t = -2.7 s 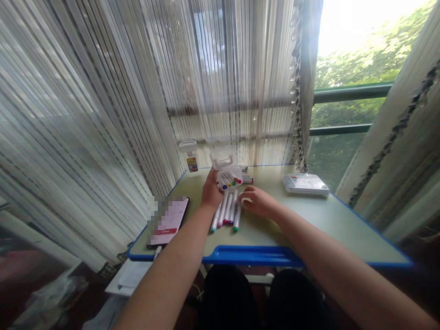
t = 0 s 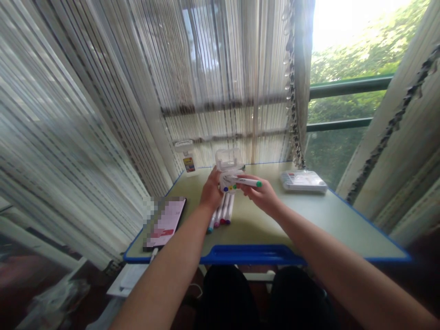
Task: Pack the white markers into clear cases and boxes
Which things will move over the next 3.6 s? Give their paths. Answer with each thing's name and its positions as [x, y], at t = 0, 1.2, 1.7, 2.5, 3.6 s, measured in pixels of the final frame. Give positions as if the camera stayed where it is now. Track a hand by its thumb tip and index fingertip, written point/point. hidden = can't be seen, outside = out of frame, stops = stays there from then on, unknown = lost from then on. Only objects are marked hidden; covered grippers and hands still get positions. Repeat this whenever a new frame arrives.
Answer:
white marker with green cap: [246, 182] [240, 187] [237, 187] [236, 185] [237, 183]
right hand: [240, 185]/[237, 179] [238, 188]/[235, 183] [234, 193]/[233, 188] [237, 190]/[234, 181] [240, 186]/[235, 183]

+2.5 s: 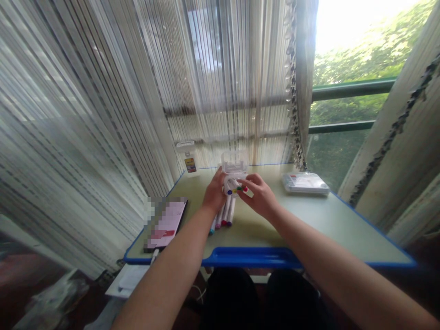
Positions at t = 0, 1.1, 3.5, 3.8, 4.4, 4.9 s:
white marker with purple cap: [231, 211] [231, 211] [250, 189] [248, 191] [239, 190] [241, 187]
left hand: [229, 186]/[230, 169] [222, 185]/[230, 170] [221, 183]/[220, 167] [219, 184]/[222, 168] [220, 185]/[225, 168] unknown
right hand: [239, 191]/[236, 183] [242, 188]/[237, 185] [247, 190]/[244, 184] [244, 195]/[242, 190] [236, 192]/[234, 186] [238, 191]/[235, 188]

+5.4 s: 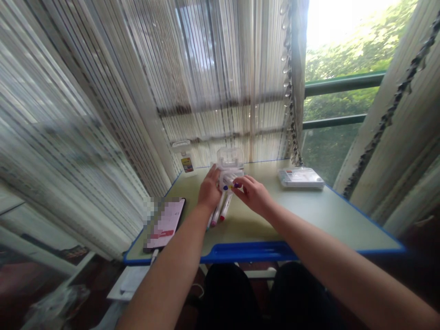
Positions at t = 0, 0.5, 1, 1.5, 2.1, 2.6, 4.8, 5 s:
white marker with magenta cap: [225, 206] [225, 206] [225, 206] [229, 207] [240, 190] [242, 184] [229, 186] [230, 186]
right hand: [234, 189]/[232, 185] [233, 189]/[233, 187] [236, 196]/[235, 196] [238, 208]/[227, 201] [235, 193]/[239, 195] [238, 186]/[244, 182] [232, 192]/[226, 185] [231, 191]/[228, 187]

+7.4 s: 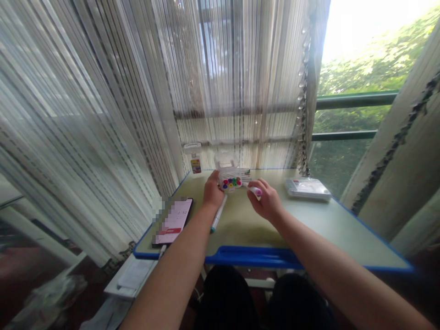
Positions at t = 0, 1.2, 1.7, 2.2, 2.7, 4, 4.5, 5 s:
clear plastic marker case with hinged lid: [230, 177] [235, 181] [235, 180] [235, 180] [238, 182] [239, 180] [229, 175] [224, 175]
white marker with magenta cap: [225, 182] [230, 184] [230, 183] [230, 184] [233, 185] [233, 184] [223, 179] [220, 178]
white marker with pale pink cap: [253, 191] [249, 181] [246, 182] [245, 182] [247, 182] [248, 184] hidden hidden
left hand: [222, 184]/[227, 174] [226, 186]/[231, 171] [228, 185]/[232, 169] [228, 187]/[232, 171] [230, 187]/[235, 170] [231, 187]/[237, 171] [220, 184]/[225, 170] [218, 182]/[222, 171]
right hand: [250, 192]/[247, 189] [250, 187]/[249, 181] [249, 188]/[244, 178] [248, 187]/[244, 181] [248, 187]/[244, 180] [249, 187]/[243, 182] [237, 209]/[232, 208] [236, 213]/[225, 208]

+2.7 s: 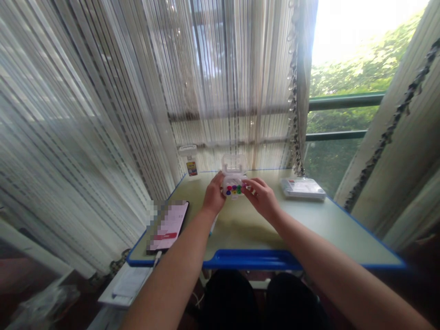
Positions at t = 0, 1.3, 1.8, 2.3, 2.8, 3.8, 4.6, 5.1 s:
clear plastic marker case with hinged lid: [234, 183] [235, 182] [225, 177] [221, 177] [220, 177] [225, 181] [230, 184] [233, 184]
white marker with magenta cap: [229, 187] [230, 186] [219, 181] [216, 180] [214, 181] hidden hidden hidden
white marker with light blue cap: [214, 223] [214, 223] [214, 223] [221, 221] [242, 187] [269, 196] [253, 194] [251, 193]
left hand: [226, 189]/[231, 172] [227, 189]/[233, 173] [217, 186]/[221, 172] [215, 185]/[218, 173] [214, 185]/[217, 173] [218, 189]/[220, 172] [224, 190]/[226, 173] [225, 190]/[228, 174]
right hand: [244, 188]/[240, 182] [245, 188]/[239, 183] [234, 211]/[229, 210] [232, 215]/[222, 210] [249, 192]/[246, 189] [249, 194]/[244, 188] [241, 196]/[236, 186] [242, 195]/[240, 189]

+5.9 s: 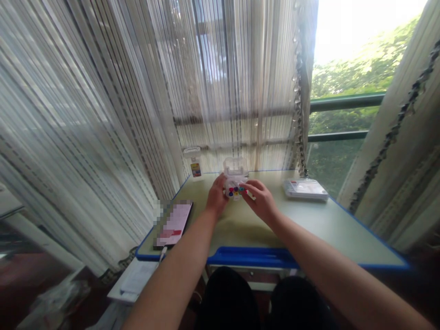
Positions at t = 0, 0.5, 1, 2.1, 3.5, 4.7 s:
clear plastic marker case with hinged lid: [236, 183] [237, 184] [237, 184] [241, 182] [238, 188] [244, 186]
left hand: [229, 191]/[231, 174] [232, 190]/[233, 175] [230, 190]/[231, 175] [245, 195]/[236, 171] [225, 179]/[227, 165] [237, 180]/[234, 166]
right hand: [243, 193]/[238, 186] [245, 190]/[240, 185] [244, 196]/[250, 174] [244, 192]/[247, 174] [243, 190]/[240, 185] [245, 188]/[246, 178]

